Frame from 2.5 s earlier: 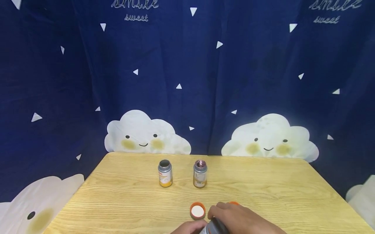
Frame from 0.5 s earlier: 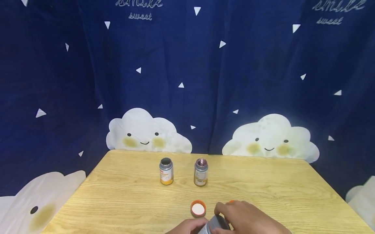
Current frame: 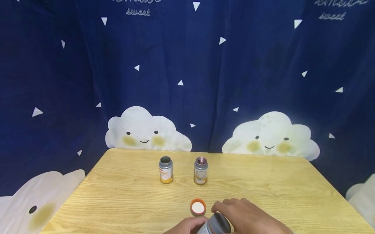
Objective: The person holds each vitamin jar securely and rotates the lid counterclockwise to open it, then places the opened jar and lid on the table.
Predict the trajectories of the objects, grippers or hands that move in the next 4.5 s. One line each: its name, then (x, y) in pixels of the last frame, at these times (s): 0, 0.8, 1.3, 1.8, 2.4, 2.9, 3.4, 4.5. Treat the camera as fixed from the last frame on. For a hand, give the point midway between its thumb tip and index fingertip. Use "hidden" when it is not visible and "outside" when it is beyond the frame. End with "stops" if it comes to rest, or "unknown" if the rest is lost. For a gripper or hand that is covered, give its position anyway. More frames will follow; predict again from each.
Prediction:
gray vitamin jar: (204, 230) (203, 231) (204, 230) (205, 229) (209, 228) (181, 216) (162, 194) hidden
gray lid with orange inside: (220, 223) (218, 221) (218, 222) (221, 222) (226, 215) (231, 202) (230, 186) hidden
left hand: (213, 233) (213, 233) (213, 233) (213, 232) (212, 230) (187, 213) (168, 193) unknown
right hand: (217, 228) (218, 225) (217, 227) (216, 230) (222, 219) (229, 204) (229, 186) unknown

